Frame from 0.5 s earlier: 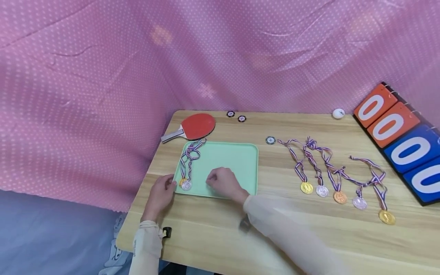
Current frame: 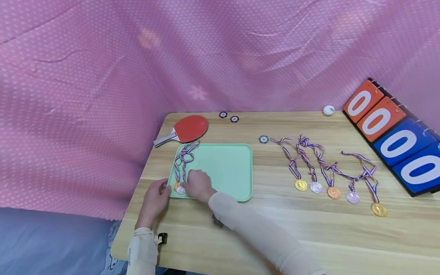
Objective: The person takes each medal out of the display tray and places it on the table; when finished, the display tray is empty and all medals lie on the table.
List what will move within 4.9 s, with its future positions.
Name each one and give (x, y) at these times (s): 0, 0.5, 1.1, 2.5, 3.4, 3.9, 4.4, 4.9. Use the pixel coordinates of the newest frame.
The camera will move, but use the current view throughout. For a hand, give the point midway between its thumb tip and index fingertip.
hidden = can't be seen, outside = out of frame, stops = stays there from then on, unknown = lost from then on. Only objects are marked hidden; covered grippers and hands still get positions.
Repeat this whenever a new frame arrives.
silver medal with striped ribbon: (181, 189) (188, 188) (200, 180) (266, 102) (284, 178) (286, 182) stops
right hand: (182, 184) (187, 180) (199, 174) (264, 98) (281, 171) (282, 175) (282, 177) (265, 173)

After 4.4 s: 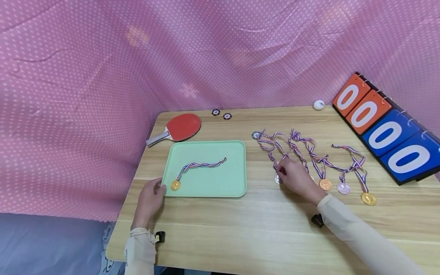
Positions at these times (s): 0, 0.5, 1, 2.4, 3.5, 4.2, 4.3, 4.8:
gold medal with striped ribbon: (176, 185) (176, 185) (176, 185) (183, 177) (234, 176) (257, 139) (257, 130) (259, 172)
right hand: (275, 172) (258, 169) (185, 180) (183, 171) (228, 169) (252, 129) (253, 122) (254, 164)

